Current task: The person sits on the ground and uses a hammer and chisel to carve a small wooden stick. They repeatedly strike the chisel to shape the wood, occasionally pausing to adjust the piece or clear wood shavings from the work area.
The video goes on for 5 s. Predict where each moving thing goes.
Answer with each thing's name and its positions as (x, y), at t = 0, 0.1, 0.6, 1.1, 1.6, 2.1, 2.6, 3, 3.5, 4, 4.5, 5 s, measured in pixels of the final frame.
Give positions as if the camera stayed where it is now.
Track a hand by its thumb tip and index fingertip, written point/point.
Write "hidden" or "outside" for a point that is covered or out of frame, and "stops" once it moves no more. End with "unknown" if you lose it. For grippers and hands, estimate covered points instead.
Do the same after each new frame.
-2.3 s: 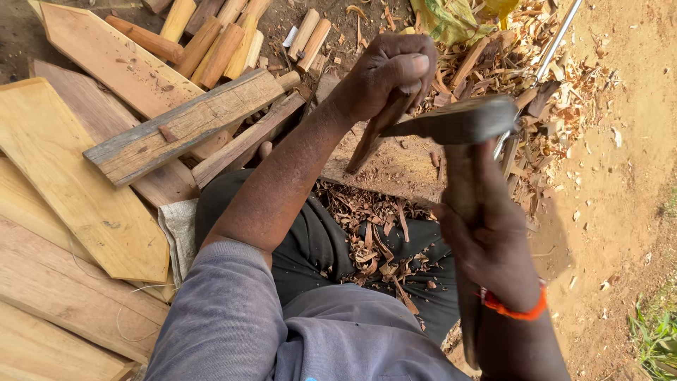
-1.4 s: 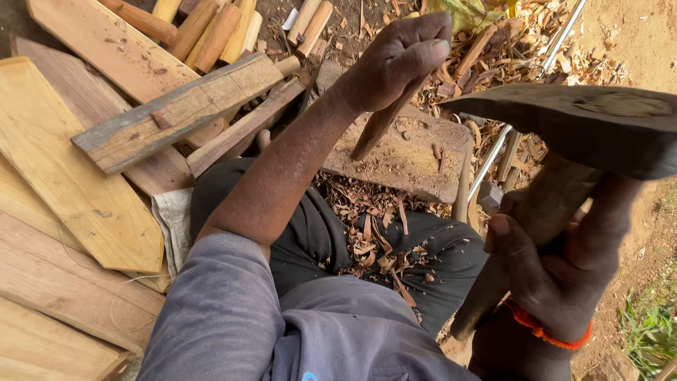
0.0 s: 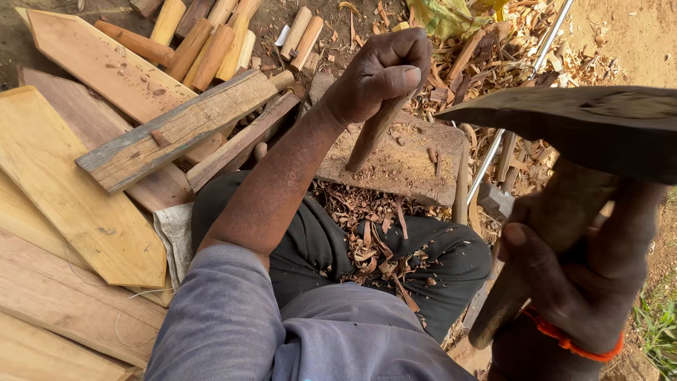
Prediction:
wooden-handled adze: (561, 206) (562, 208) (539, 202) (530, 199) (484, 196) (477, 198) (473, 199) (504, 214) (451, 215) (452, 235) (462, 211) (442, 213)
brown carved wooden stick: (379, 125) (383, 121) (381, 122) (383, 119) (377, 122) (377, 117) (374, 113) (368, 116) (370, 115) (397, 159) (408, 180) (314, 231)
left hand: (416, 76)/(409, 78) (417, 77)/(409, 78) (417, 72)/(408, 86) (421, 62)/(414, 93) (407, 57)/(407, 88) (404, 52)/(395, 78) (396, 40)/(400, 83) (387, 37)/(399, 81) (380, 39)/(394, 83) (449, 106)/(437, 134) (428, 184)/(414, 184) (308, 262)/(315, 215)
right hand: (504, 237)/(611, 159) (493, 227)/(601, 138) (479, 224)/(568, 143) (475, 220)/(557, 134) (449, 215)/(495, 137) (448, 220)/(487, 150) (439, 216)/(478, 143) (460, 231)/(521, 161) (433, 230)/(459, 168) (436, 242)/(475, 187) (448, 201)/(478, 163) (437, 214)/(458, 169)

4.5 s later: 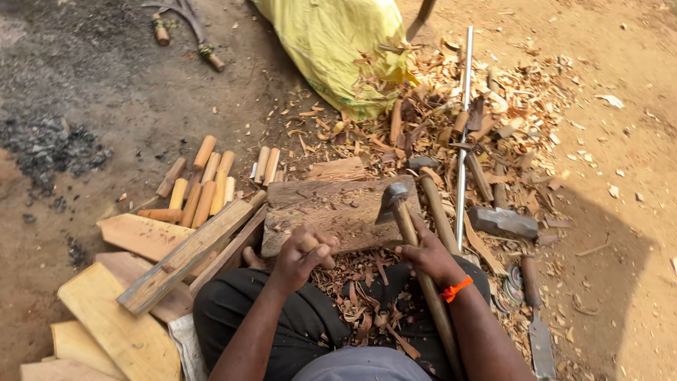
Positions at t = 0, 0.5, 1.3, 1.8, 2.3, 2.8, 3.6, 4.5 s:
wooden-handled adze: (416, 254) (402, 264) (409, 264) (414, 266) (410, 266) (492, 319) outside outside
brown carved wooden stick: (315, 250) (298, 322) (292, 310) (290, 226) (268, 241) outside outside (150, 324)
left hand: (327, 246)/(326, 251) (309, 357)/(308, 315) outside/(299, 321) (312, 254)/(318, 233) (287, 262)/(292, 247) outside outside (153, 343)/(147, 334)
right hand: (396, 252)/(405, 212) (392, 266)/(392, 225) (398, 264)/(398, 225) (404, 262)/(397, 224) (403, 268)/(392, 227) (477, 315)/(481, 260) outside (532, 369)/(550, 343)

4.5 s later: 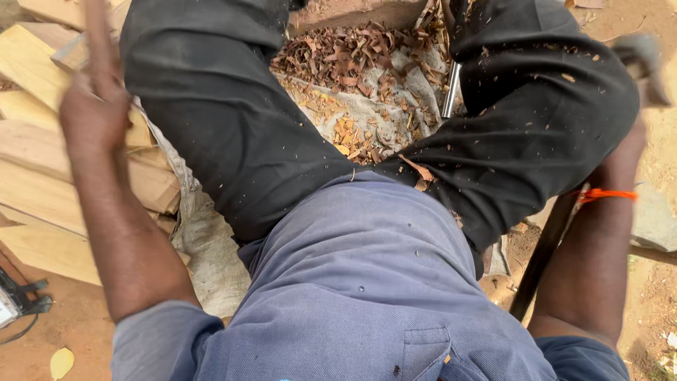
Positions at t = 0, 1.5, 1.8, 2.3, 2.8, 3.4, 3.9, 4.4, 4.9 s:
brown carved wooden stick: (103, 58) (269, 70) stops
heap of reddish wood shavings: (344, 58) (344, 75) (336, 79) (331, 88) (339, 88) (351, 87) (346, 77) (340, 91) (369, 60)
left hand: (105, 67)/(98, 63) (314, 105)/(300, 94) (319, 101)/(273, 83) (332, 112)/(290, 75) (363, 106)/(360, 89) (331, 107)/(340, 90) (317, 99)/(289, 75) (333, 111)/(301, 79) (358, 100)/(347, 73)
right hand: (569, 108)/(605, 75) (399, 69)/(395, 40) (369, 94)/(391, 40) (352, 102)/(361, 56) (401, 88)/(393, 54) (374, 117)/(357, 103) (384, 102)/(388, 54) (358, 94)/(365, 63) (379, 89)/(373, 67)

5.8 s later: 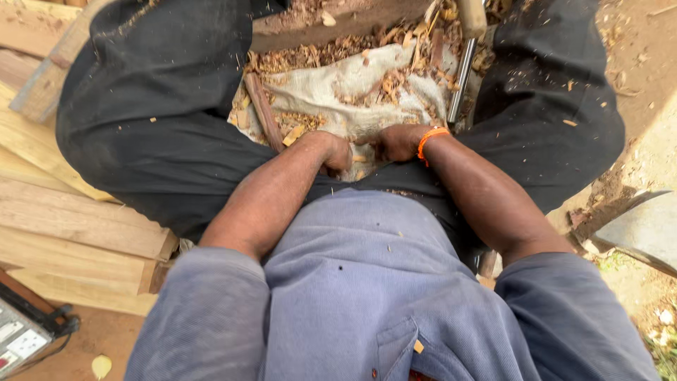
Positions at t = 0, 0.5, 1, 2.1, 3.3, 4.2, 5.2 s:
wooden-handled adze: hidden hidden hidden (492, 287) (554, 212) (347, 103) outside
brown carved wooden stick: (264, 114) (264, 114) (253, 143) (384, 203) outside outside outside
off-white woven sack: (360, 116) (357, 137) (353, 141) stops
left hand: (342, 155)/(345, 156) (331, 140)/(327, 130) (322, 134)/(312, 126) (394, 145)/(392, 116) outside outside outside
right hand: (390, 149)/(367, 130) (394, 133)/(382, 123) (436, 99)/(443, 76) (526, 219)/(522, 198) (533, 217)/(554, 184) (349, 139)/(341, 53) (305, 91)/outside

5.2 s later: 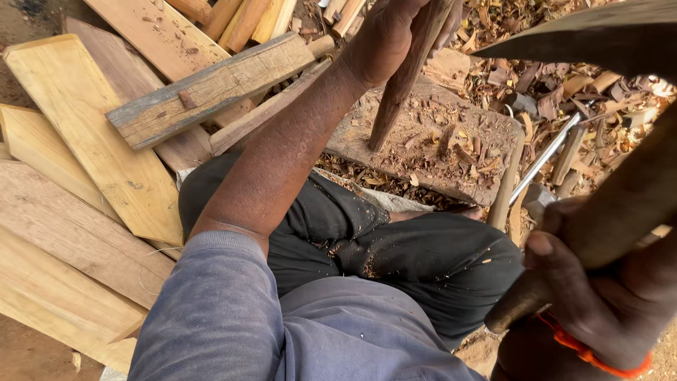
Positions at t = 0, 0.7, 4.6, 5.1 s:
wooden-handled adze: (624, 201) (454, 185) (378, 218) (378, 218)
brown carved wooden stick: (409, 66) (392, 55) hidden hidden
left hand: (426, 5)/(444, 25) outside/(426, 4) unknown
right hand: (512, 231)/(629, 168) (441, 205)/(466, 140) (450, 202)/(431, 177) (393, 191)/(382, 168)

